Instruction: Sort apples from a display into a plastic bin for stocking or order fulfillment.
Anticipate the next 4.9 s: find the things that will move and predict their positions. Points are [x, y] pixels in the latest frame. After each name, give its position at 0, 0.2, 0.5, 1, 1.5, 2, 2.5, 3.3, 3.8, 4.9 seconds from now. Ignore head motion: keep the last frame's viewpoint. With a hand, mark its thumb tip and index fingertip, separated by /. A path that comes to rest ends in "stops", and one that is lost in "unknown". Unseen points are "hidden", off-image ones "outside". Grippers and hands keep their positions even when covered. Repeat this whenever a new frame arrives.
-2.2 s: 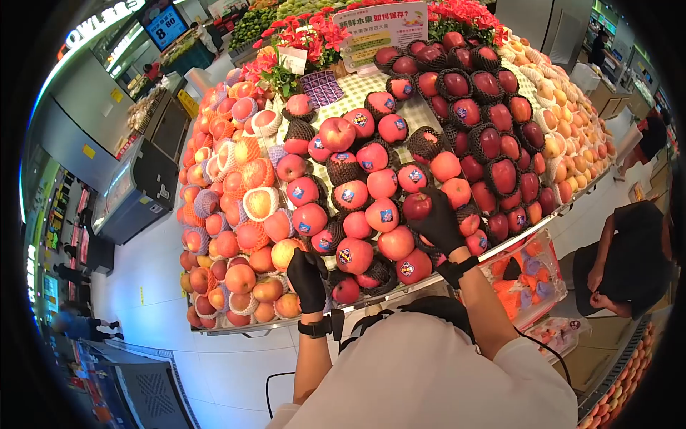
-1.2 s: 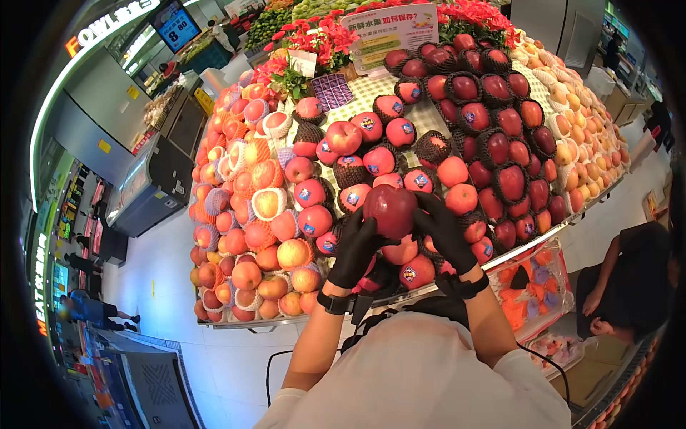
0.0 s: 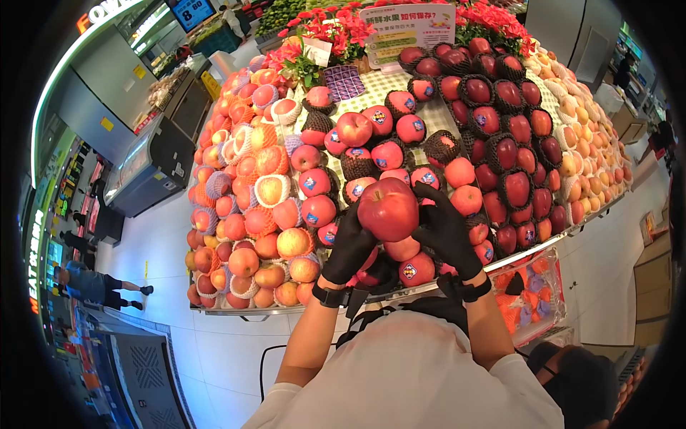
dark red apple: [388, 209] [392, 214] [392, 215] [405, 219] [415, 218] [412, 215] [404, 211] [410, 227] [449, 251] [563, 233]
left hand: [388, 237]/[378, 201] [389, 232]/[385, 210] [374, 216]/[391, 204] [378, 217]/[392, 224] [388, 215]/[402, 222] [393, 216]/[398, 209] [380, 203]/[395, 225] [415, 257]/[406, 205] [440, 265]/[439, 233] [528, 250]/[527, 239]
right hand: [409, 236]/[416, 188] [409, 238]/[410, 192] [413, 235]/[412, 206] [419, 234]/[421, 210] [422, 237]/[421, 213] [432, 216]/[430, 198] [428, 197]/[423, 205] [405, 262]/[433, 210] [449, 265]/[465, 237] [548, 241]/[575, 226]

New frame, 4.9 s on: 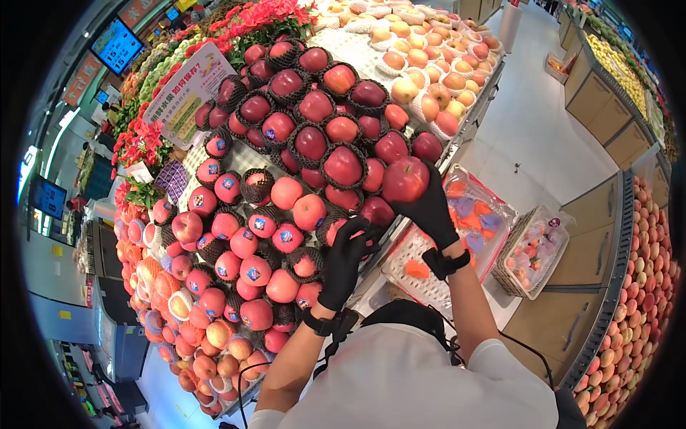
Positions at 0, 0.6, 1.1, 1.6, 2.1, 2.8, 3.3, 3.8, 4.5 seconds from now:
dark red apple: [406, 181] [410, 123] [416, 123] stops
left hand: [361, 238]/[362, 221] [318, 271]/[312, 257] [313, 273]/[309, 261] [306, 280]/[304, 269] [307, 288]/[305, 278] [301, 289]/[300, 280] [293, 288]/[294, 278] [276, 291]/[277, 282] [259, 292]/[265, 284]
right hand: [391, 203]/[423, 159] [402, 132]/[418, 107] [408, 137]/[432, 108] [409, 135]/[429, 108] [403, 137]/[422, 109] [410, 139]/[429, 113] [420, 141]/[435, 123] [429, 151]/[442, 133] [419, 152]/[435, 133]

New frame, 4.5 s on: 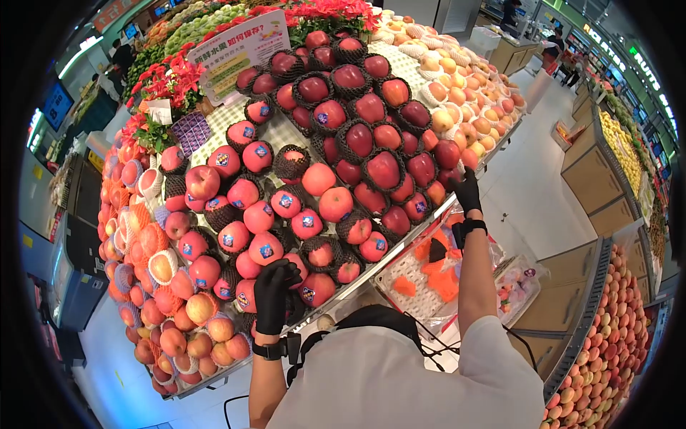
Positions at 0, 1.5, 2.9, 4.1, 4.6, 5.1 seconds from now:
black foam net sleeve: [319, 253] [319, 253] [319, 253] [331, 233] [293, 285] [356, 294]
left hand: [282, 270]/[288, 263] [284, 268]/[287, 262] [217, 314]/[219, 317] [202, 330]/[209, 333] [234, 321]/[234, 298] [284, 317]/[291, 307]
right hand: [448, 177]/[464, 165] [453, 151]/[453, 144] [360, 242]/[360, 237] [317, 264]/[322, 257] [287, 301]/[285, 298] [366, 302]/[363, 299]

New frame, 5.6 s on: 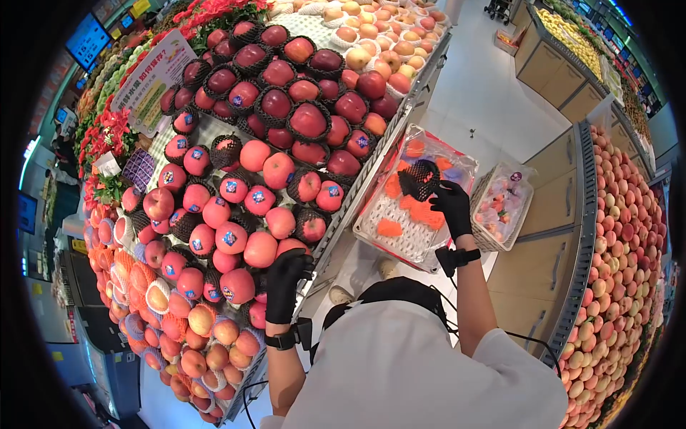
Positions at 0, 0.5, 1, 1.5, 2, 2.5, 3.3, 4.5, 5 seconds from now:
black foam net sleeve: [419, 179] [400, 213] stops
pinkish-red apple with sticker: [159, 204] [159, 204] [159, 204] [159, 204] [159, 204] [159, 204] [147, 210] [207, 276] [173, 306]
left hand: [301, 261]/[305, 254] [337, 248]/[339, 242] [308, 277]/[309, 272] [235, 306]/[238, 299] [211, 318]/[212, 311] [207, 332]/[206, 325] [204, 344]/[203, 337] [206, 303]/[183, 275] [188, 320]/[163, 303]
right hand: [438, 188]/[438, 183] [427, 186]/[423, 185] [388, 191]/[383, 189] [348, 224]/[344, 219] [259, 241]/[255, 221] [163, 237]/[147, 202] [152, 229]/[134, 199] [202, 274]/[203, 252] [200, 294]/[191, 272]

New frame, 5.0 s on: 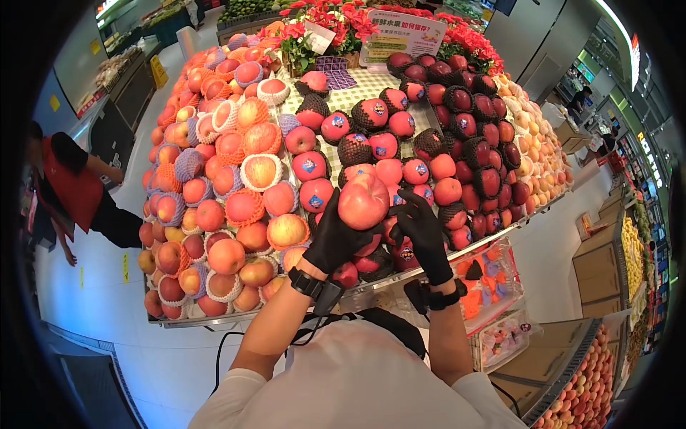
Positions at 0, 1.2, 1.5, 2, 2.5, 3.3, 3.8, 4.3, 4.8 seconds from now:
pinkish-red apple with sticker: [363, 202] [383, 215] [391, 216] [444, 237] [492, 252] [514, 281] [475, 291] [467, 273] [460, 273]
left hand: [390, 228]/[372, 191] [381, 244]/[367, 197] [387, 252]/[377, 200] [425, 225]/[438, 226] [482, 260]/[477, 239] [490, 269]/[485, 259] [452, 282]/[447, 272] [442, 285]/[433, 277] [449, 280]/[440, 273]
right hand: [400, 218]/[401, 196] [376, 236]/[393, 190] [375, 244]/[406, 192] [426, 259]/[452, 214] [492, 261]/[494, 239] [505, 286]/[512, 274] [469, 290]/[472, 291] [458, 271]/[467, 275] [452, 276]/[462, 274]

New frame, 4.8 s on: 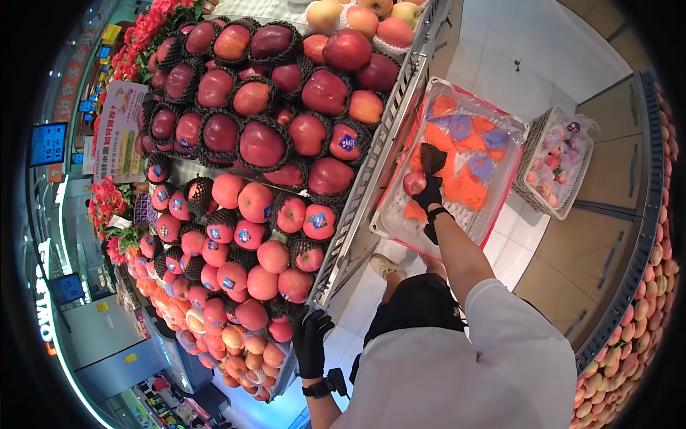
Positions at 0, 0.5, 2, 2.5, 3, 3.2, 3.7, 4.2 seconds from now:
pinkish-red apple with sticker: [415, 182] [421, 201] stops
left hand: [313, 321]/[310, 308] [305, 326]/[306, 315] [227, 356]/[235, 360] [216, 348]/[217, 343] [176, 331]/[173, 327] [164, 312]/[161, 307] [150, 260]/[139, 260] [154, 243]/[145, 236]
right hand: [410, 193]/[424, 173] [425, 186]/[426, 181] [305, 267]/[304, 265] [240, 293]/[240, 292] [243, 299]/[242, 295] [246, 297]/[245, 293] [245, 293]/[245, 288] [258, 287]/[260, 279]

